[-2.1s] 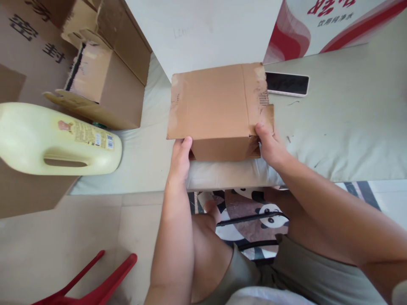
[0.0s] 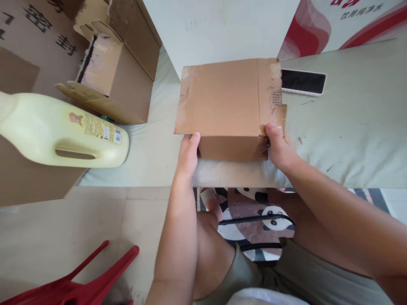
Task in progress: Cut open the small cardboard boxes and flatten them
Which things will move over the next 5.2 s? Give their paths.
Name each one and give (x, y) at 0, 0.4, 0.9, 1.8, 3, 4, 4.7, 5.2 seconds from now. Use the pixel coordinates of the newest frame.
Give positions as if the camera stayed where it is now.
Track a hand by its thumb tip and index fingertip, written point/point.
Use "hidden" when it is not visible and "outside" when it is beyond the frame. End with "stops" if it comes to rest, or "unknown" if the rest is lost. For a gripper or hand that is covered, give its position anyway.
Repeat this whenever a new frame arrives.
right hand: (266, 122)/(255, 130) (266, 121)/(254, 128) (265, 123)/(255, 132) (264, 123)/(256, 136) (264, 124)/(256, 139) (260, 127)/(249, 132) (260, 126)/(249, 130) (258, 128)/(250, 133)

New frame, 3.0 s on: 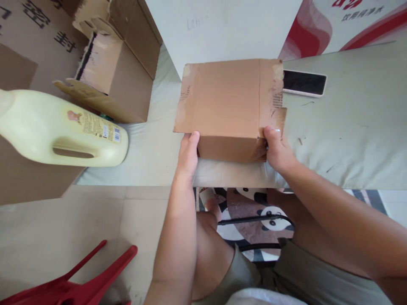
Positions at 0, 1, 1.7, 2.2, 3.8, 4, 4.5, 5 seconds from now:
small brown cardboard box with torn flaps: (230, 108) (227, 110) (226, 111) (226, 111) (222, 131) (219, 147) (227, 141) (199, 130)
right hand: (265, 124)/(257, 139) (260, 127)/(250, 132) (261, 127)/(249, 130) (259, 128)/(251, 133) (270, 128)/(258, 126) (273, 130)/(262, 128) (280, 128)/(268, 122) (274, 123)/(263, 130)

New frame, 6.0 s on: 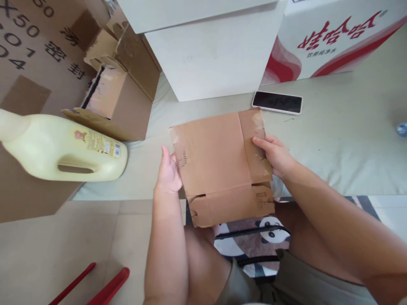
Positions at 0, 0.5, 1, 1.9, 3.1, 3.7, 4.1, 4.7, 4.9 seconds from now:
small brown cardboard box with torn flaps: (223, 165) (195, 134) (209, 145) (262, 130) hidden hidden hidden hidden hidden
small brown cardboard box with taped seam: (114, 105) (114, 105) (114, 105) (114, 105) (114, 105) (123, 108) (193, 139) (204, 157) (202, 154)
left hand: (184, 147)/(190, 151) (167, 143)/(165, 138) (179, 145)/(175, 139) (194, 150)/(194, 157) (192, 156)/(186, 170) (165, 158)/(161, 174) (119, 171)/(130, 173) (126, 157)/(147, 152) (128, 160)/(132, 160)
right hand: (249, 139)/(248, 140) (251, 143)/(245, 144) (245, 150)/(244, 154) (301, 160)/(296, 163) (234, 116)/(232, 113) (114, 131)/(107, 127) (205, 154)/(209, 149) (255, 178)/(256, 179) (249, 164)/(250, 141)

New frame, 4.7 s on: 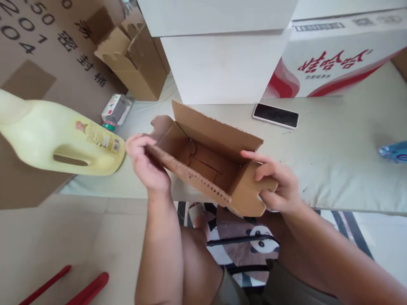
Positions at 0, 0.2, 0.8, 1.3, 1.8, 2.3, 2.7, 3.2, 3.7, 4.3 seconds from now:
small brown cardboard box with taped seam: (205, 161) (204, 157) (201, 161) (192, 134) (207, 143) (194, 148) (195, 147) (222, 151) stops
white utility knife: (218, 172) (218, 172) (218, 172) (218, 172) (218, 172) (218, 172) (243, 158) (317, 111) (244, 165) (237, 169)
left hand: (133, 153)/(152, 150) (135, 156)/(138, 156) (159, 150)/(167, 141) (162, 144)/(179, 144) (166, 148)/(171, 135) (179, 159)/(183, 143) (179, 156)/(182, 145) (207, 168)/(217, 151) (211, 165)/(218, 153) (213, 164)/(219, 154)
right hand: (255, 184)/(256, 185) (250, 171)/(253, 149) (242, 169)/(236, 148) (227, 185)/(218, 156) (233, 172)/(223, 148) (230, 176)/(216, 158) (250, 158)/(246, 157) (304, 134)/(303, 108) (236, 163)/(233, 155) (231, 165)/(226, 160)

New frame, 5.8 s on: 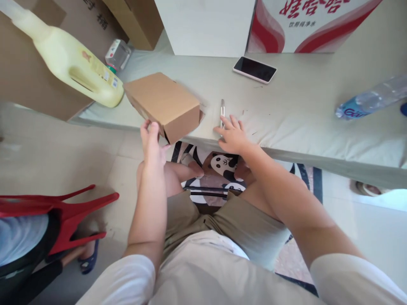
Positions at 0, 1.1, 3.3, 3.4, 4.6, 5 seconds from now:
small brown cardboard box with taped seam: (164, 105) (200, 106) (193, 115) (193, 120) (179, 116) (189, 104)
left hand: (150, 121)/(151, 120) (188, 143)/(177, 121) (164, 124)/(166, 122) (165, 126)/(167, 125) (136, 119)/(150, 114) (136, 96)/(152, 95)
right hand: (220, 141)/(214, 130) (208, 138)/(211, 128) (231, 112)/(230, 121) (229, 115)/(227, 123) (237, 117)/(225, 114) (252, 108)/(240, 107)

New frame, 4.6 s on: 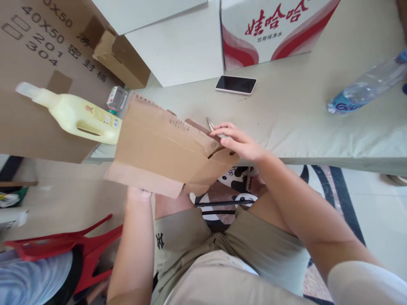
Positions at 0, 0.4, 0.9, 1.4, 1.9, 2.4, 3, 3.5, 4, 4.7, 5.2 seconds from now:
small brown cardboard box with taped seam: (167, 148) (173, 137) (228, 75) hidden hidden hidden hidden hidden hidden hidden hidden
small brown cardboard box with printed flaps: (122, 61) (122, 61) (122, 61) (122, 61) (122, 61) (125, 62) (177, 128) (186, 134) (172, 127) (176, 127) (158, 138)
left hand: (131, 157)/(143, 150) (126, 139)/(141, 134) (157, 120)/(165, 118) (151, 121)/(158, 121) (140, 124)/(141, 125) (124, 132)/(125, 136) (100, 140)/(107, 130) (139, 122)/(133, 115) (131, 118)/(141, 116) (140, 117)/(145, 112) unknown
right hand: (218, 141)/(209, 138) (230, 131)/(222, 129) (252, 104)/(257, 109) unknown

